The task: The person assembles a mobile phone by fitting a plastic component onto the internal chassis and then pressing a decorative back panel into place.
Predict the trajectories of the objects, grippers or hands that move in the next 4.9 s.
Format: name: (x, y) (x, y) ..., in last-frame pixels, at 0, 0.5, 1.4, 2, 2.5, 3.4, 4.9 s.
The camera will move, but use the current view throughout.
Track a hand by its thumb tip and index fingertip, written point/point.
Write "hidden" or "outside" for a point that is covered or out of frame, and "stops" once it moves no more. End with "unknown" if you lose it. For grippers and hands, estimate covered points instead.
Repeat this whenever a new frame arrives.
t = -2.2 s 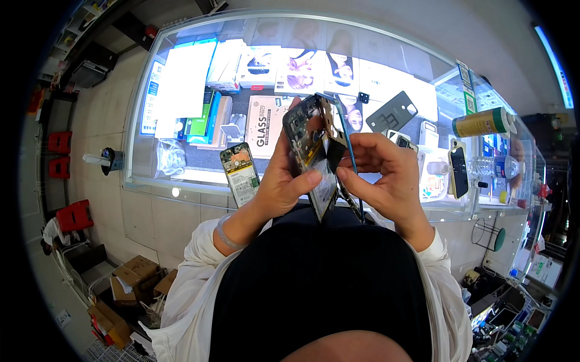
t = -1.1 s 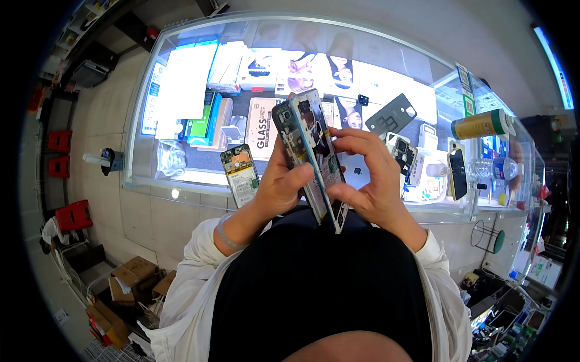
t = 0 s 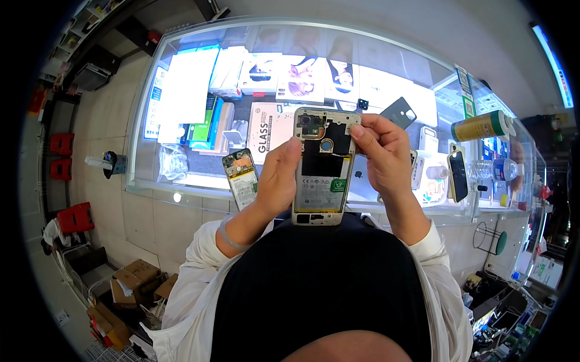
open phone chassis with white battery: (324, 167) (331, 174) (341, 183) (318, 163) (307, 151) (313, 131) (305, 152)
beige plastic phone midframe: (324, 158) (332, 167) (343, 179) (318, 155) (306, 141) (312, 117) (303, 143)
left hand: (295, 141)/(325, 141) (305, 147)/(333, 153) (324, 159)/(338, 177) (293, 133)/(318, 140) (276, 117)/(305, 121) (281, 145)/(318, 149) (273, 152)/(308, 143)
right hand: (359, 127)/(348, 121) (365, 121)/(355, 126) (344, 136)/(342, 145) (345, 146)/(341, 158) (332, 165)/(327, 179) (343, 178)/(330, 185) (334, 206)/(326, 201)

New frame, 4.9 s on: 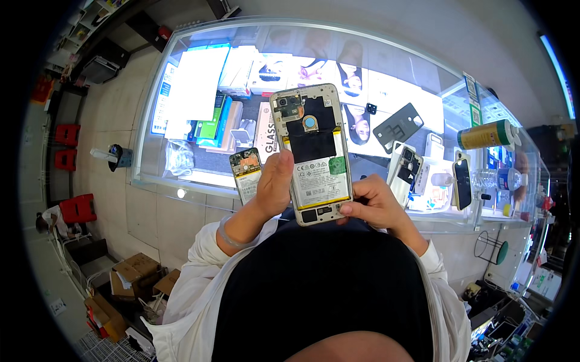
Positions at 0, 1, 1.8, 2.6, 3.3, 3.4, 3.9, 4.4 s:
open phone chassis with white battery: (313, 154) (329, 183) (321, 183) (315, 172) (323, 175) (323, 176) (327, 180) (334, 184)
beige plastic phone midframe: (312, 145) (329, 181) (321, 179) (316, 166) (324, 171) (323, 171) (327, 176) (335, 181)
small black square camera lens cover: (371, 109) (371, 109) (371, 109) (370, 109) (322, 137) (319, 139) (321, 144) (327, 154)
left hand: (282, 153)/(317, 145) (299, 150)/(333, 160) (289, 130)/(325, 141) (289, 138)/(335, 144) (296, 138)/(343, 146) (297, 139)/(342, 147) (299, 144)/(334, 145) (319, 154)/(342, 165)
right hand: (339, 209)/(332, 204) (359, 158)/(354, 170) (354, 138)/(342, 148) (375, 116)/(374, 108) (338, 149)/(334, 138) (337, 150)/(332, 138) (333, 157)/(331, 145) (338, 152)/(338, 138)

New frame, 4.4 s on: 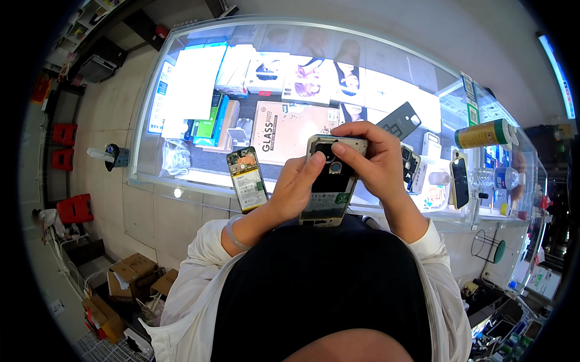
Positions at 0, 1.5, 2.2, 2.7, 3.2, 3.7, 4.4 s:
small black square camera lens cover: (324, 152) (327, 151) (330, 155) (332, 154) (331, 156) (336, 159) (326, 151)
left hand: (317, 152)/(340, 163) (308, 149)/(340, 151) (308, 150)/(341, 150) (311, 152)/(344, 152) (309, 150)/(347, 163) (323, 159)/(349, 173) (317, 150)/(339, 165)
right hand: (336, 150)/(336, 137) (340, 165)/(340, 148) (343, 167)/(343, 148) (345, 167)/(343, 148) (340, 170)/(341, 150) (348, 160)/(345, 139) (335, 157)/(336, 136)

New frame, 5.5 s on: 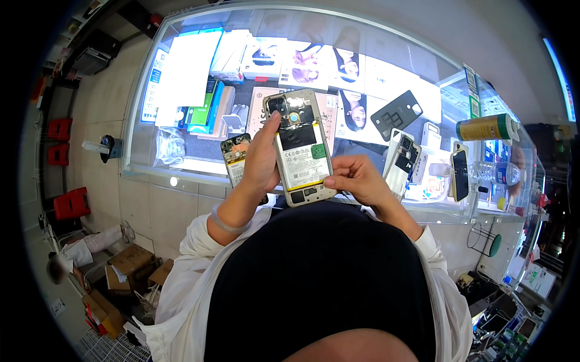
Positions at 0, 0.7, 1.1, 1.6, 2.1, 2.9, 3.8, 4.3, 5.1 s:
open phone chassis with white battery: (300, 147) (310, 133) (290, 140) (288, 144) (297, 144) (297, 134) (288, 128) (285, 129) (228, 150)
beige plastic phone midframe: (298, 138) (308, 123) (286, 130) (285, 134) (294, 136) (295, 126) (283, 120) (278, 120) (220, 145)
small black square camera lens cover: (276, 106) (288, 84) (255, 98) (254, 102) (263, 101) (265, 92) (244, 98) (241, 100) (190, 138)
left hand: (277, 115)/(301, 117) (301, 193)/(309, 161) (240, 117)/(318, 114) (230, 126)/(318, 116) (242, 125)/(325, 118) (247, 111)/(327, 105) (240, 119)/(301, 87) (232, 120)/(300, 95) (236, 155)/(227, 139)
right hand: (326, 182)/(317, 172) (336, 181)/(327, 164) (330, 181)/(327, 157) (326, 194)/(329, 162) (331, 183)/(338, 143) (348, 176)/(342, 146) (316, 194)/(353, 149) (344, 168)/(335, 154) (344, 175)/(347, 163)

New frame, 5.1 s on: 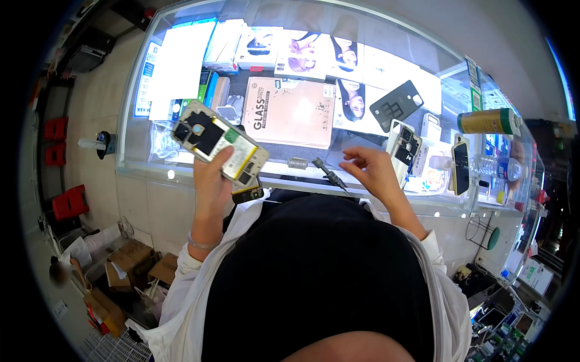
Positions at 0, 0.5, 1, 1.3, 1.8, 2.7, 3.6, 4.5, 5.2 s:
open phone chassis with white battery: (220, 143) (249, 146) (333, 151) (347, 156) (352, 165) (356, 162) stops
beige plastic phone midframe: (212, 138) (244, 139) (332, 143) (347, 149) (352, 158) stops
small black square camera lens cover: (182, 132) (218, 121) (319, 115) (340, 122) (347, 134) (347, 134) (347, 134) hidden hidden
gray precision screwdriver: (330, 174) (353, 160) (376, 172) (380, 170) (376, 180) (379, 160) (384, 162) stops
open black Oppo phone with copper foil: (246, 188) (246, 188) (246, 188) (246, 188) (246, 188) (239, 164) (267, 157) (355, 160) (365, 156)
left hand: (230, 148)/(221, 132) (261, 154)/(254, 134) (334, 161)/(334, 141) (344, 170)/(338, 136) (347, 181)/(345, 158) (263, 175)/(224, 141) (270, 185)/(249, 119) (341, 179)/(341, 143) (344, 165)/(357, 163)
right hand: (343, 167)/(346, 155) (356, 175)/(358, 164) (362, 170)/(361, 155) (364, 171)/(363, 159) (366, 181)/(367, 178) (381, 173)/(385, 149) (336, 183)/(340, 157) (357, 171)/(372, 136) (362, 176)/(384, 135)

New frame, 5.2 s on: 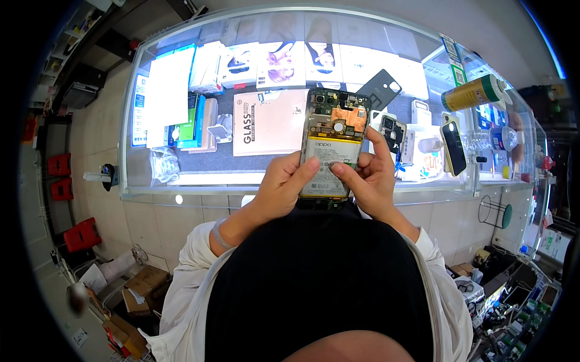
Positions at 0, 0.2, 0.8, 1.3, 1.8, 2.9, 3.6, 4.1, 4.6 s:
open black Oppo phone with copper foil: (333, 148) (332, 151) (306, 145) (308, 145) (307, 144) (321, 153) (332, 165) (342, 180) (347, 187)
silver plastic phone midframe with black patch: (391, 140) (391, 140) (391, 140) (389, 148) (391, 146) (318, 140) (333, 150) (346, 169) (354, 176)
left hand: (314, 161)/(332, 158) (310, 160)/(329, 159) (286, 130)/(319, 123) (285, 127)/(323, 120) (283, 126)/(320, 120) (314, 142)/(321, 121) (322, 156)/(333, 133) (332, 176)/(346, 153) (342, 184)/(358, 167)
right hand: (336, 169)/(355, 126) (337, 170)/(355, 126) (371, 162)/(392, 141) (374, 166)/(389, 148) (381, 164)/(393, 146) (320, 183)/(330, 151) (358, 126)/(366, 96) (378, 126)/(371, 119) (356, 138)/(352, 132)

